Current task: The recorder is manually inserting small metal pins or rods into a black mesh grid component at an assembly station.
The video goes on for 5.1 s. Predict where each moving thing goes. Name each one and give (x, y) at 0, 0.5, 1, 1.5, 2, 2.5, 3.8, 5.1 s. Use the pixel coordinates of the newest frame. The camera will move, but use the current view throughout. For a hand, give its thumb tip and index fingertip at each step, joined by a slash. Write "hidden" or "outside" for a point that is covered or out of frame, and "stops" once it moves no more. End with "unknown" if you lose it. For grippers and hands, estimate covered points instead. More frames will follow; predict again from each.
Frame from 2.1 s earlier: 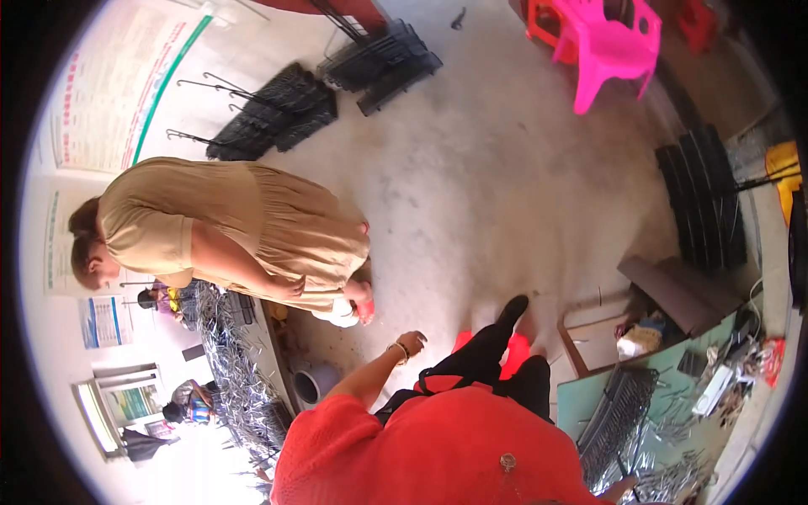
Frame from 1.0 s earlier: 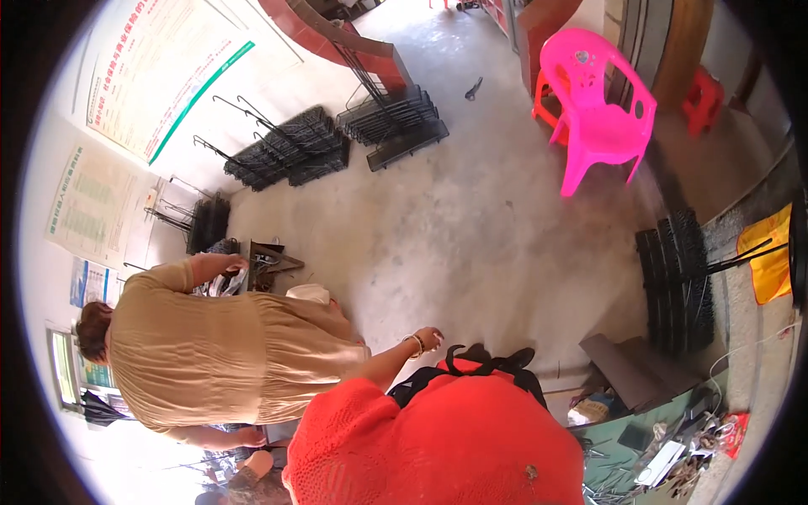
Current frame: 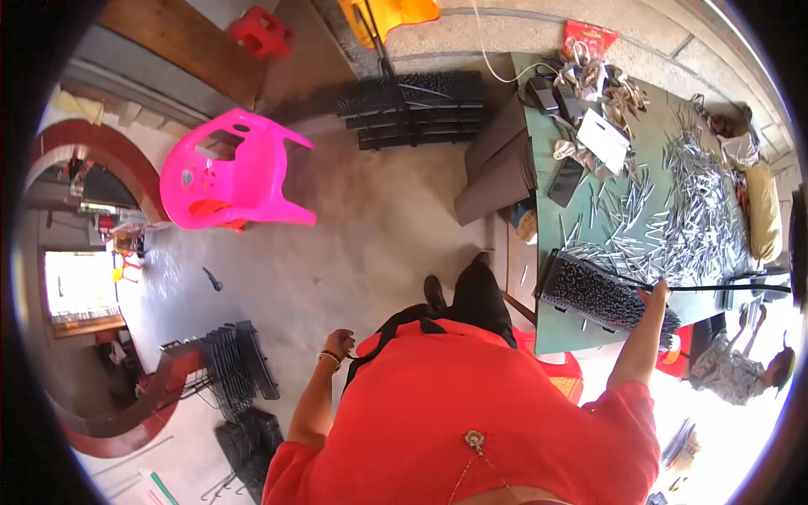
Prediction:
black mesh rack filled with pins: (600, 293) (578, 302) (608, 317) (555, 376) (413, 392) (345, 375) (322, 282) (352, 236)
left hand: (348, 338)/(351, 334) (373, 278)/(376, 275) (328, 242)/(333, 240) (394, 157)/(397, 159) (441, 203)/(443, 206) (334, 483)/(357, 504) (226, 390)/(233, 364) (329, 213)/(313, 211)
right hand: (660, 275)/(656, 276) (646, 296)/(650, 296) (633, 337)/(636, 329) (559, 370)/(565, 360) (410, 387)/(419, 381) (353, 360)/(361, 354) (315, 313)/(313, 308) (300, 352)/(301, 350)

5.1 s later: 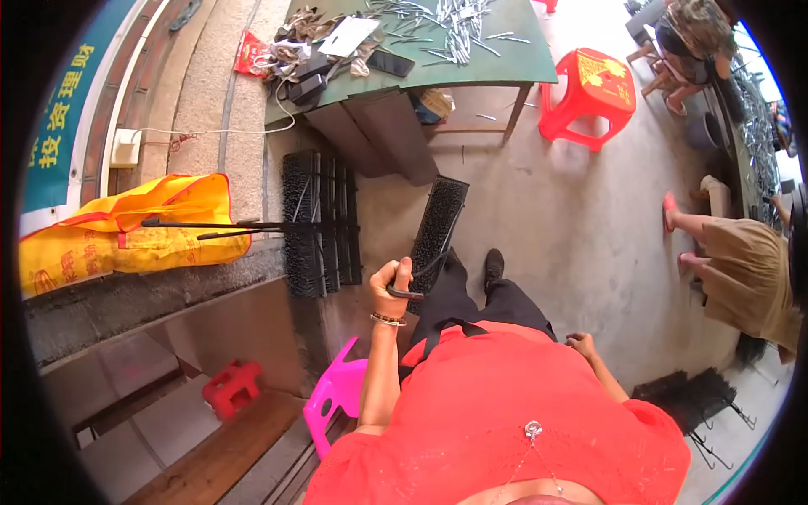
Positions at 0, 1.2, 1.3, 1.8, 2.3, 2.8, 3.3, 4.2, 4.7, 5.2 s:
black mesh rack filled with pins: (436, 240) (340, 212) (338, 209) (367, 214) (378, 203) (373, 210) (369, 223) (393, 234) (393, 234) hidden
left hand: (408, 262)/(406, 284) (315, 239)/(318, 258) (318, 235)/(318, 253) (361, 241)/(356, 250) (351, 245)/(357, 246) (342, 253)/(348, 253) (356, 250)/(354, 236) (424, 292)/(426, 285) (461, 271)/(462, 267) (717, 359)/(734, 356)
right hand: (568, 340)/(565, 339) (550, 228)/(547, 228) (543, 241)/(541, 241) (508, 304)/(506, 300) (502, 276)/(500, 273) (434, 266)/(434, 252) (416, 277)/(423, 268) (528, 359)/(531, 355) (538, 371)/(539, 367) (505, 380)/(505, 378)

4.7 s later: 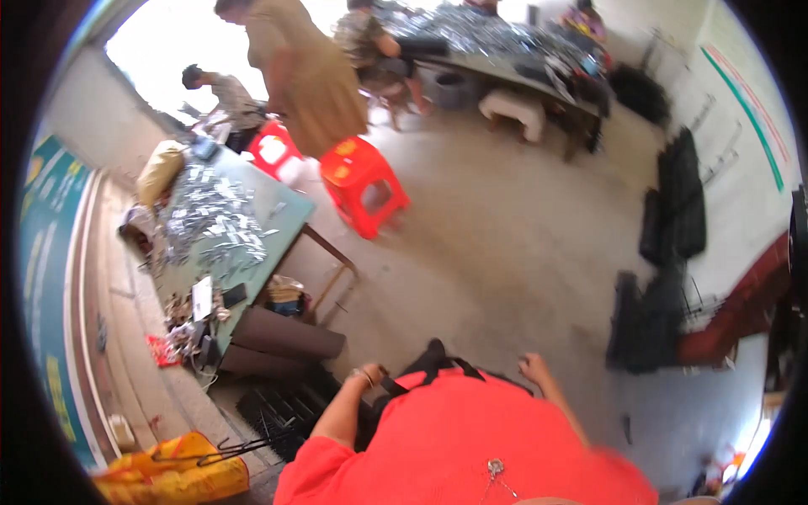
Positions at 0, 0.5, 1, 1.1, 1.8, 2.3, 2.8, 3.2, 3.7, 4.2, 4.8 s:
left hand: (384, 374)/(385, 372) (455, 188)/(457, 162) (506, 151)/(514, 140) (484, 171)/(486, 163) (432, 302)/(433, 303) (474, 240)/(475, 239) (431, 286)/(433, 288) (464, 258)/(464, 259) (468, 252)/(466, 254) (523, 239)/(523, 240) (475, 273)/(477, 270)
right hand: (520, 366)/(520, 362) (525, 398)/(524, 396) (533, 346)/(532, 344) (541, 341)/(540, 338) (572, 335)/(569, 336) (562, 311)/(561, 311) (568, 292)/(565, 292) (573, 305)/(571, 307) (565, 334)/(564, 336) (581, 300)/(578, 302) (576, 317)/(576, 318)

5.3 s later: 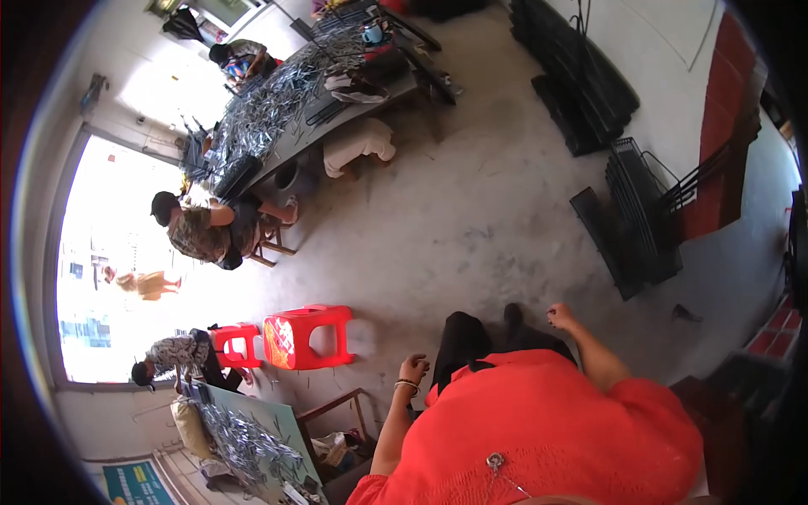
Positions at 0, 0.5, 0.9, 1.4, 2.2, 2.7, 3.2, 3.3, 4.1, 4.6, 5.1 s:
empty black mesh rack with hook: hidden hidden hidden hidden (637, 196) (649, 198) (657, 197) (659, 195) (682, 182) (683, 199) (682, 193)
left hand: (424, 361)/(426, 356) (403, 335)/(402, 333) (406, 291)/(408, 287) (453, 305)/(451, 303) (486, 353)/(484, 351) (502, 348)/(498, 344) (550, 336)/(545, 332) (555, 337)/(549, 333) (549, 348)/(547, 344) (536, 369)/(536, 364) (539, 324)/(537, 322)
right hand: (548, 313)/(547, 314) (552, 318)/(553, 317) (552, 316)/(552, 314) (726, 202)/(728, 198) (722, 143)/(727, 150) (711, 129)/(711, 151) (717, 134)/(719, 156) (722, 132)/(724, 154) unknown

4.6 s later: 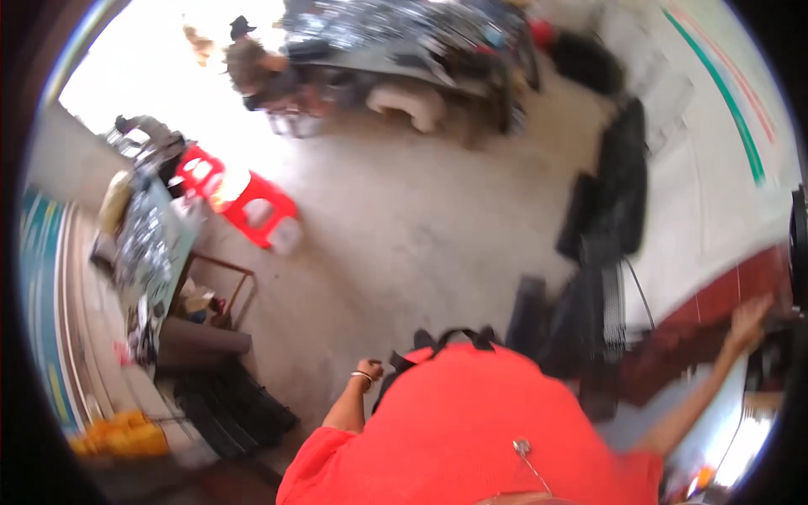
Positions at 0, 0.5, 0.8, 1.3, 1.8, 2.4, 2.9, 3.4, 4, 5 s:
empty black mesh rack with hook: (526, 316) (526, 316) (526, 316) (526, 316) (526, 316) (529, 314) (503, 293) (465, 267) (429, 263) (420, 267)
empty black mesh rack with hook: (600, 335) (611, 324) (613, 328) (608, 323) (593, 329) (595, 364) (568, 318) (539, 294) (529, 289) (520, 296)
left hand: (375, 368)/(379, 365) (397, 328)/(398, 326) (550, 309)/(558, 301) (596, 366)/(599, 363) (591, 341)/(601, 338) (579, 331)/(564, 328) (541, 288)/(522, 288) (492, 247)/(474, 255) (410, 236)/(403, 251) (408, 261)/(404, 272)
right hand: (765, 302)/(764, 288) (736, 318)/(716, 332) (714, 328)/(693, 344) (684, 361)/(666, 375) (656, 376)/(637, 390) (675, 378)/(655, 391) (669, 335)/(648, 348) (608, 296)/(593, 314) (574, 296)/(565, 309) (521, 309)/(519, 309)

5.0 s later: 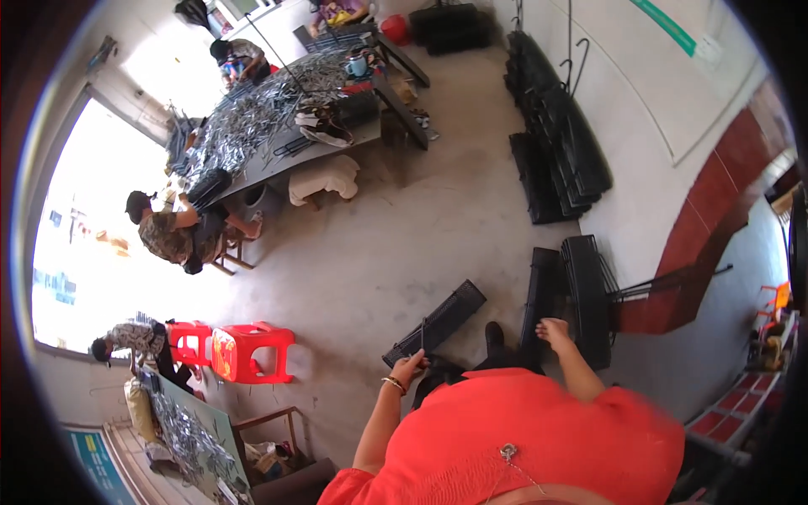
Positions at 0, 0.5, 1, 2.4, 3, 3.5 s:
empty black mesh rack with hook: (434, 324) (439, 326) (435, 330) (315, 365) (261, 390) (246, 417)
left hand: (420, 350)/(423, 359) (390, 344)/(398, 352) (360, 354)/(382, 359) (396, 477)/(396, 474) (379, 463)/(383, 461) (271, 471)/(287, 467)
right hand: (543, 321)/(541, 321) (425, 358)/(417, 333) (385, 356)/(378, 349) (216, 318)/(241, 333) (153, 375)/(172, 381) (124, 418)/(139, 419)

